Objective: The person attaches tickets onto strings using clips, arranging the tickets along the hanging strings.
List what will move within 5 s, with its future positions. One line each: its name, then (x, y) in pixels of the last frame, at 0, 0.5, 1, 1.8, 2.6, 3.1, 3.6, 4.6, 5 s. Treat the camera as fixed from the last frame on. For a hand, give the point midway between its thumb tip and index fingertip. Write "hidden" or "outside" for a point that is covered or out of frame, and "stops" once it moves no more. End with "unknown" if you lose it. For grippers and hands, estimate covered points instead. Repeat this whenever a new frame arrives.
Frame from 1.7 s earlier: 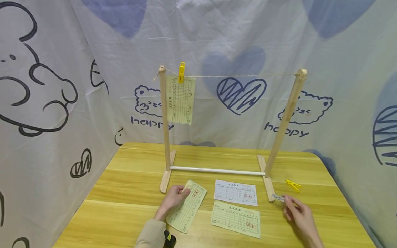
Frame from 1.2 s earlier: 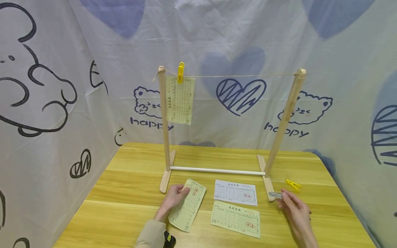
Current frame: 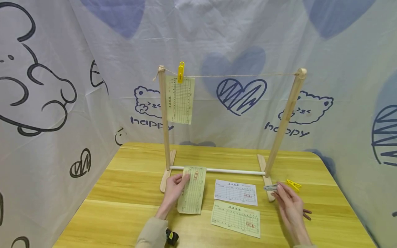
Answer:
pale yellow paper ticket: (192, 190) (195, 184) (199, 178) (204, 164) (206, 154) (208, 148) (209, 141) (211, 129) (211, 123)
gray clothespin: (271, 188) (269, 184) (267, 179) (264, 168) (260, 154) (257, 144) (252, 133) (246, 107) (242, 97)
left hand: (190, 172) (191, 166) (193, 160) (197, 150) (199, 141) (200, 135) (202, 129) (201, 115) (201, 110)
right hand: (273, 181) (271, 177) (268, 173) (266, 161) (262, 149) (259, 139) (254, 129) (248, 103) (243, 93)

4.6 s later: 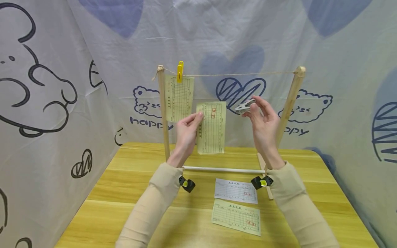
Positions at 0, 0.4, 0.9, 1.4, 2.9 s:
pale yellow paper ticket: (211, 128) (211, 123) (211, 118) (211, 115) (210, 107)
gray clothespin: (245, 105) (241, 96) (235, 83) (231, 74) (216, 67)
left hand: (200, 114) (201, 110) (201, 104) (200, 101) (199, 93)
right hand: (247, 101) (243, 91) (236, 79) (232, 71) (216, 60)

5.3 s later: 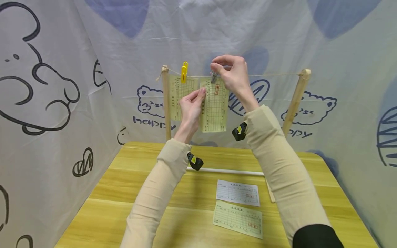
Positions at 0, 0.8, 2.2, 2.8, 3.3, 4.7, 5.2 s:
left hand: (204, 91) (203, 91) (203, 92) (203, 93) (201, 96) (192, 111) (202, 147)
right hand: (209, 67) (209, 68) (210, 68) (211, 69) (212, 70) (232, 85) (254, 138)

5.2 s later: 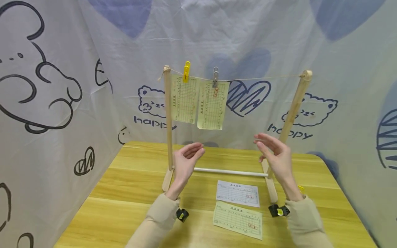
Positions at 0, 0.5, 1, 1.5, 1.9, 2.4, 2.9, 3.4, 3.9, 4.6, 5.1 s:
pale yellow paper ticket: (238, 220) (238, 220) (238, 220) (226, 219) (206, 215) (201, 213) (195, 213) (188, 210) (187, 209) stops
left hand: (202, 146) (215, 178) (226, 200) (213, 200) (197, 196) (197, 195) (202, 196) (195, 199) (198, 200) (196, 199) (196, 194)
right hand: (254, 138) (261, 176) (266, 183) (265, 184) (264, 184) (263, 184) (264, 185) (264, 185) (263, 185) (263, 186) (267, 186)

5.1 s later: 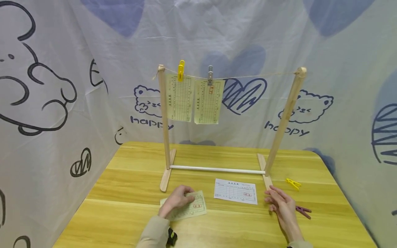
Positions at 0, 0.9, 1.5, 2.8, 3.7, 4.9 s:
maroon clothespin: (303, 211) (302, 211) (296, 206) (286, 197) (285, 196) (287, 193)
right hand: (264, 184) (303, 198) (291, 198) (286, 197) (283, 196) (284, 191)

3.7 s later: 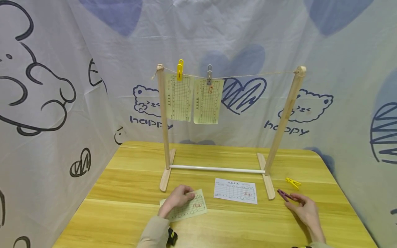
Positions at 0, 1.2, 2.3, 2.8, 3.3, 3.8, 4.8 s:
pale yellow paper ticket: (183, 205) (183, 205) (184, 205) (187, 204) (189, 203) (191, 199) (199, 187)
maroon clothespin: (285, 196) (287, 192) (285, 187) (285, 185) (285, 182) (284, 181) (282, 174)
left hand: (195, 192) (195, 192) (195, 191) (195, 188) (194, 184) (194, 179) (195, 169)
right hand: (283, 195) (284, 190) (286, 182) (285, 179) (286, 177) (286, 176) (283, 170)

